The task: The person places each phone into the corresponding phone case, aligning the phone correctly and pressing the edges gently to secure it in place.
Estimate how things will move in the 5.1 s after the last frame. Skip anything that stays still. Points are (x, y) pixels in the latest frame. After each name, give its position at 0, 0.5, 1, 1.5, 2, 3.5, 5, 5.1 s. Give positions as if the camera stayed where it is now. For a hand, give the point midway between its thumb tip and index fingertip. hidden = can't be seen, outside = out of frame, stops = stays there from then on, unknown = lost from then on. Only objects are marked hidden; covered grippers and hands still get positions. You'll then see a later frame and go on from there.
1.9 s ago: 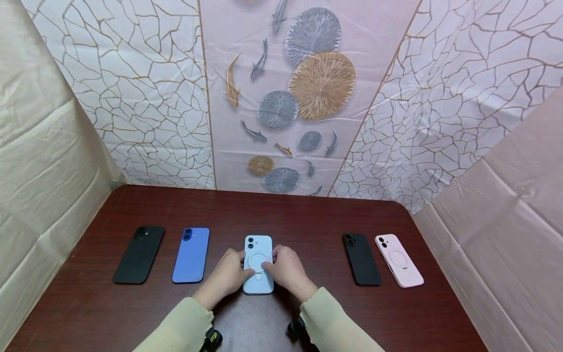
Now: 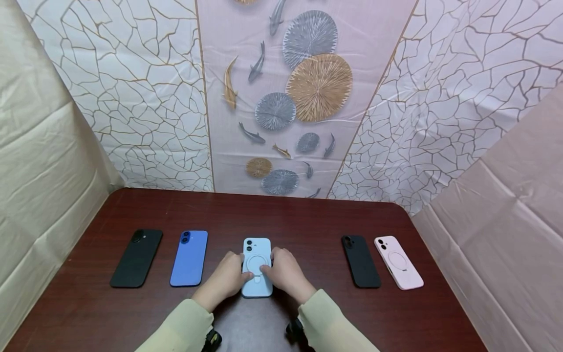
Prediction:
black phone case: (361, 261) (361, 261) (361, 261) (361, 261) (356, 253) stops
left hand: (254, 263) (253, 259) (223, 247) (203, 252) (198, 258) (201, 260) (196, 254) (196, 256)
right hand: (272, 264) (278, 256) (322, 241) (353, 247) (359, 253) (359, 254) (362, 246) (362, 245)

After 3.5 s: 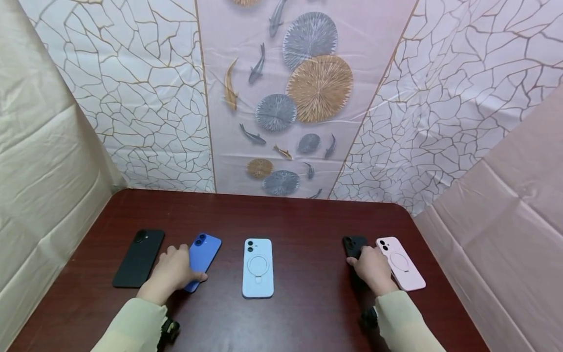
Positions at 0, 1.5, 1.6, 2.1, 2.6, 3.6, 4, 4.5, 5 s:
blue phone: (199, 260) (200, 262) (199, 262) (199, 262) (201, 261) (217, 259) (215, 259) (213, 260) (211, 261)
black phone case: (356, 253) (355, 253) (354, 253) (351, 258) (340, 259) (253, 253) (237, 257) (228, 263) (224, 263)
left hand: (202, 261) (198, 254) (197, 257) (198, 256) (202, 258) (217, 257) (222, 257) stops
right hand: (360, 255) (363, 246) (364, 246) (369, 243) (353, 240) (272, 232) (257, 237) (250, 245) (248, 242)

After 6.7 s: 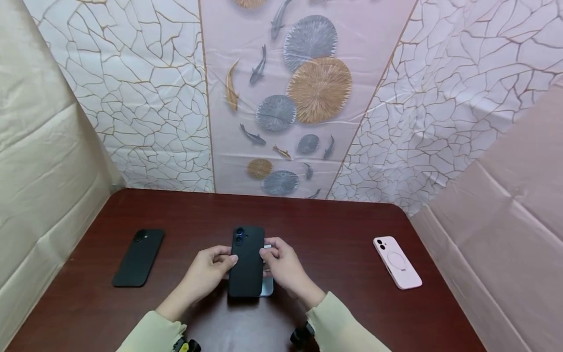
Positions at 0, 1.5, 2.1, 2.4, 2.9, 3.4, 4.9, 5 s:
black phone case: (246, 261) (283, 275) (284, 269) (283, 272) (280, 274) (280, 275) (285, 262) (285, 262)
left hand: (244, 252) (279, 263) (278, 258) (275, 246) (271, 247) (271, 248) (285, 273) (284, 273)
right hand: (267, 244) (302, 246) (299, 249) (298, 250) (293, 253) (292, 253) (300, 243) (301, 242)

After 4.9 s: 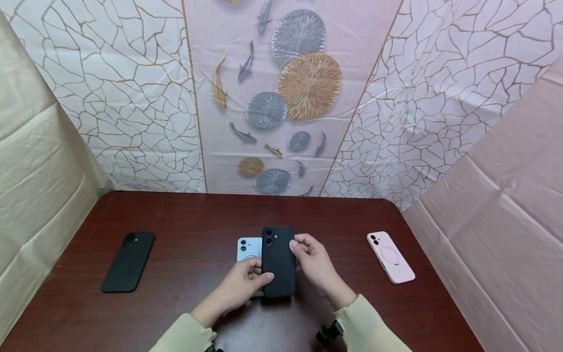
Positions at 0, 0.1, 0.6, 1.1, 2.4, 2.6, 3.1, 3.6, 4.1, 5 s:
black phone case: (279, 261) (279, 261) (278, 261) (281, 255) (280, 257) (280, 257) (277, 260) (275, 260) (273, 254) (267, 249)
left hand: (279, 272) (278, 272) (277, 271) (277, 274) (276, 275) (277, 275) (278, 269) (274, 270) (273, 264) (267, 258)
right hand: (294, 241) (294, 241) (294, 241) (299, 238) (298, 239) (298, 238) (295, 240) (292, 246) (288, 262) (282, 266)

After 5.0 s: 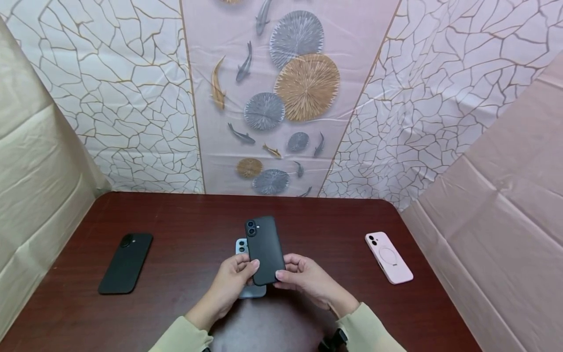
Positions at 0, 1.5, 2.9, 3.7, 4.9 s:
black phone case: (266, 250) (284, 273) (293, 264) stops
left hand: (265, 259) (283, 277) (295, 272) (294, 274) (295, 282)
right hand: (281, 267) (298, 248) (306, 252) (304, 259) (304, 259)

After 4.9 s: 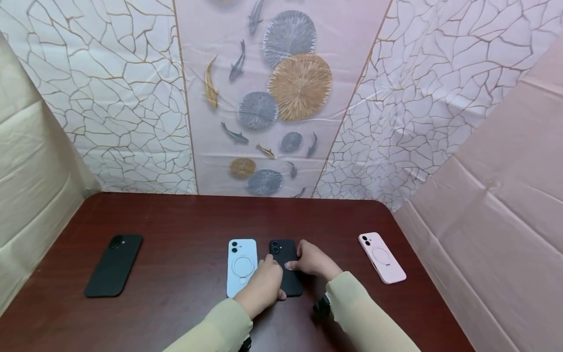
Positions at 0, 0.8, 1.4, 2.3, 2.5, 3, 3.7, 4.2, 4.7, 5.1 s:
black phone: (114, 265) (114, 265) (114, 265) (114, 265) (114, 265) (116, 256) (118, 257) (120, 256) stops
left hand: (288, 282) (288, 283) (286, 271) (165, 245) (151, 251) (133, 260) stops
right hand: (297, 260) (298, 260) (298, 257) (369, 244) (377, 246) (381, 250) (381, 255) stops

